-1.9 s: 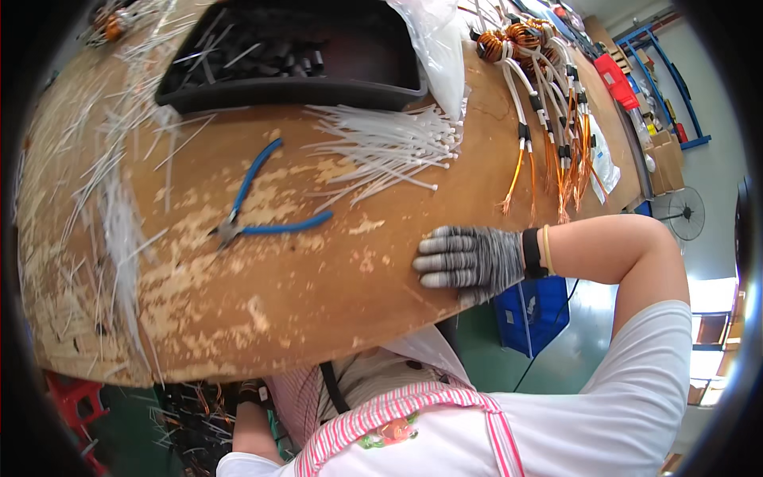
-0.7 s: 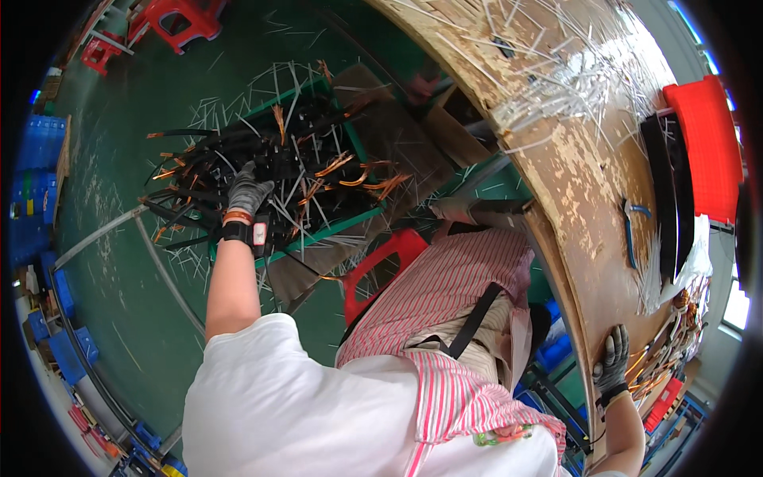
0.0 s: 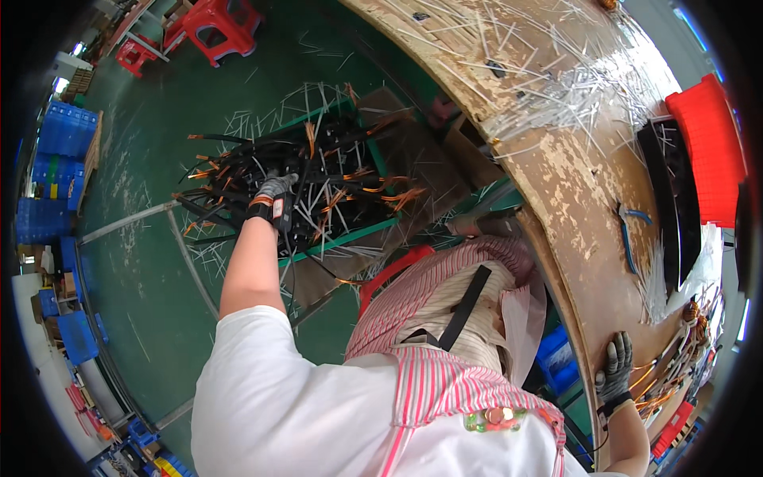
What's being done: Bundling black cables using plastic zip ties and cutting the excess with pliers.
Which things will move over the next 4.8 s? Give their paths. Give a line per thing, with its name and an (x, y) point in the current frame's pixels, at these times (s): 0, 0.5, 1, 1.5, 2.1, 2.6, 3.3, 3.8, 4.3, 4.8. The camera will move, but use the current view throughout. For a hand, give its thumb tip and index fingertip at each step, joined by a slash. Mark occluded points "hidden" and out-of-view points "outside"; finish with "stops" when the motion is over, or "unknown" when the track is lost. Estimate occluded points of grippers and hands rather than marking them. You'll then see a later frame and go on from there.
blue-handled cutting pliers: (628, 227) (628, 227) (628, 227) (628, 227) (628, 227) (615, 211) (612, 199) (593, 175) (584, 159) (599, 187)
black cable assembly with coil: hidden (240, 158) (429, 285) (605, 252) (597, 226) (548, 134) (542, 123) (539, 123) (544, 123) (566, 129)
left hand: (297, 176)/(280, 172) (250, 156)/(253, 146) (364, 206)/(394, 120) (602, 434)/(634, 405) (582, 271)/(581, 230) (549, 154)/(532, 130) (540, 132)/(524, 122) (537, 127)/(521, 120) (537, 131)/(521, 123) (553, 128)/(554, 112)
right hand: (599, 369)/(612, 341) (600, 358)/(611, 333) (521, 347)/(544, 294) (600, 297)/(619, 216) (632, 264)/(612, 196) (600, 251)/(628, 202) (621, 230)/(627, 205) (588, 205)/(605, 171) (580, 180)/(582, 168) (595, 211)/(603, 185)

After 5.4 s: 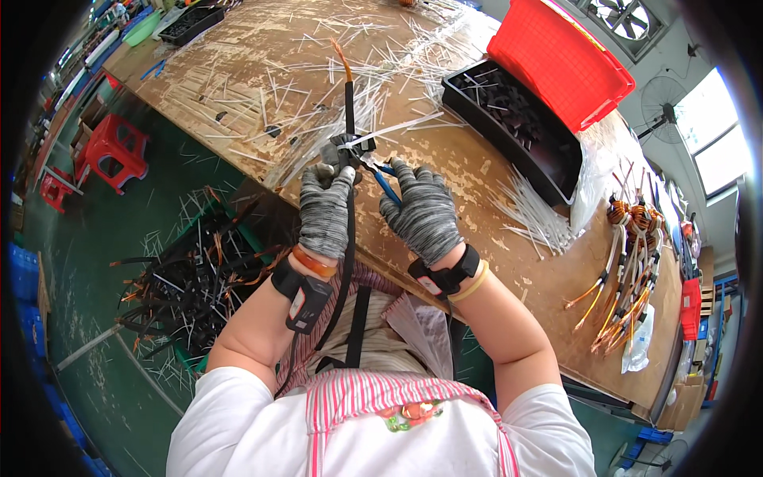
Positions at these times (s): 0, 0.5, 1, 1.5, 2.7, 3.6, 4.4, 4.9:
blue-handled cutting pliers: (381, 178) (379, 178) (398, 193) (414, 189) stops
black cable assembly with coil: (347, 153) (351, 155) (333, 152) (347, 165) (363, 175) (358, 181) (355, 175) (319, 146)
left hand: (350, 169)/(340, 171) (354, 173)/(348, 176) (327, 172)/(316, 165) (339, 223)/(321, 213) (358, 187)/(351, 167) (341, 189)/(347, 183) (343, 184)/(343, 165) (300, 149)/(294, 125)
right hand: (385, 203)/(400, 164) (381, 201)/(398, 163) (398, 208)/(407, 194) (411, 185)/(384, 155) (460, 248)/(440, 237) (453, 257)/(438, 248) (452, 256)/(438, 247) unknown

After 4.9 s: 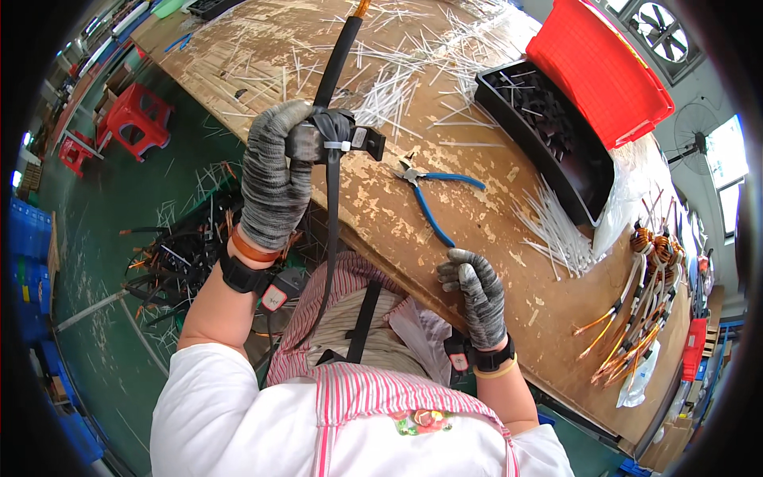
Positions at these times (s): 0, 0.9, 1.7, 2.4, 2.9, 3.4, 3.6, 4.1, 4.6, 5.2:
black cable assembly with coil: (331, 135) (291, 149) (283, 157) (247, 147) (306, 157) (349, 67) hidden hidden hidden hidden
left hand: (311, 136)/(306, 110) (227, 170)/(229, 179) (246, 191)/(224, 177) (230, 198)/(219, 165) (275, 176)/(264, 154) (349, 63)/(337, 42) unknown

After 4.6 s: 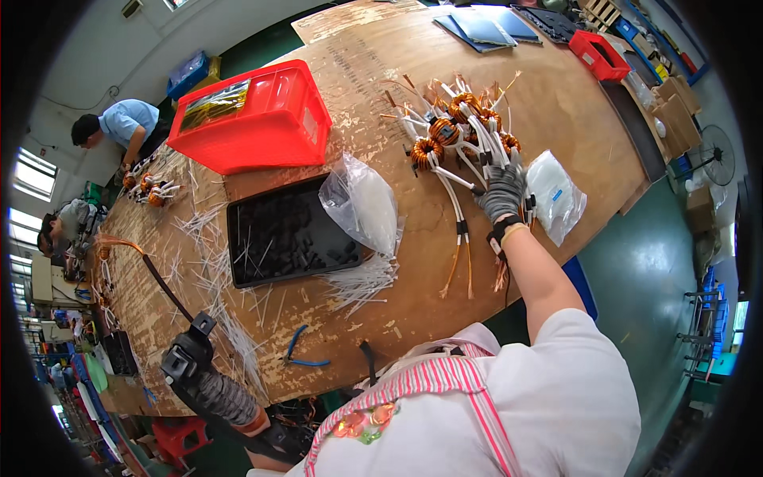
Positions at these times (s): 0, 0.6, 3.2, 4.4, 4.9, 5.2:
black cable assembly with coil: hidden hidden (478, 201) (440, 158) (448, 134) (442, 147)
bunch of copper coils with white leads: (467, 149) (462, 144) (402, 51) stops
right hand: (478, 190)/(500, 152) (481, 184)/(501, 150) (453, 206)/(438, 199) (439, 207)/(437, 199) (447, 194)/(448, 198) (424, 223)/(423, 217)

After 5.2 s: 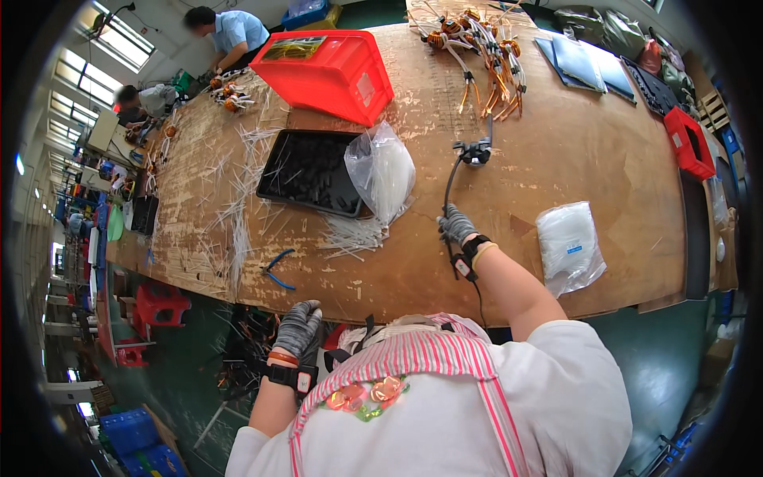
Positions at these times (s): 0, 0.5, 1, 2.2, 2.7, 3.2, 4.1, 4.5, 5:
black cable assembly with coil: (475, 153) (438, 145) (404, 172) stops
black cable assembly with coil: hidden hidden hidden hidden hidden hidden (250, 348) (238, 349) (220, 322)
red plastic stool: (336, 335) (336, 335) (336, 335) (336, 335) (334, 361) (331, 363) (325, 367) hidden hidden
left hand: (317, 314)/(314, 307) (313, 331)/(309, 324) (319, 341)/(315, 335) (316, 374)/(315, 374) (345, 382)/(336, 391) (344, 386)/(337, 391) (257, 343)/(246, 348) (241, 345)/(232, 348) (230, 327)/(213, 322)
right hand: (436, 218)/(439, 212) (418, 213)/(426, 205) (453, 242)/(457, 247) (354, 306)/(341, 295) (364, 311)/(355, 297) (370, 314)/(358, 299) (356, 294)/(344, 279) (353, 299)/(341, 283) (295, 281)/(277, 251)

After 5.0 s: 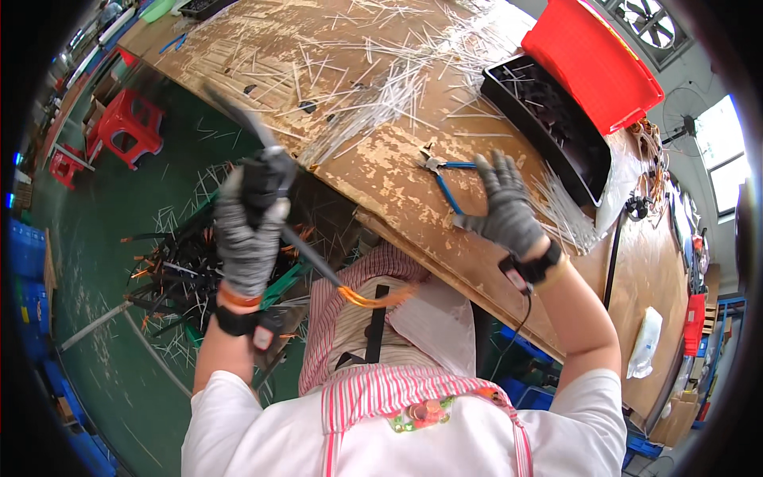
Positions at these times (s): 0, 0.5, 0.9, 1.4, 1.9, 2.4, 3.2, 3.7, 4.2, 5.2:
blue-handled cutting pliers: (447, 176) (456, 169) (431, 170) (430, 160) (461, 205) (487, 194) (489, 191) (433, 159) (426, 153) (481, 160)
black cable assembly with coil: (265, 181) (367, 172) (368, 170) (367, 170) (381, 184) (372, 191) (380, 151) (376, 148) (375, 149) (415, 118)
left hand: (279, 207)/(246, 171) (372, 197)/(352, 167) (375, 197)/(352, 166) (373, 198)/(354, 165) (347, 204)/(387, 152) (373, 190)/(394, 187) (393, 177)/(369, 151) (390, 165)/(364, 146) (392, 165)/(364, 150) (445, 149)/(416, 99)
right hand: (461, 214)/(483, 155) (462, 199)/(468, 174) (449, 197)/(450, 156) (437, 180)/(438, 167) (469, 210)/(447, 207) (496, 198)/(467, 193) (497, 203)/(467, 190) (437, 186)/(439, 150) (432, 176)/(432, 143) (419, 200)/(381, 173)

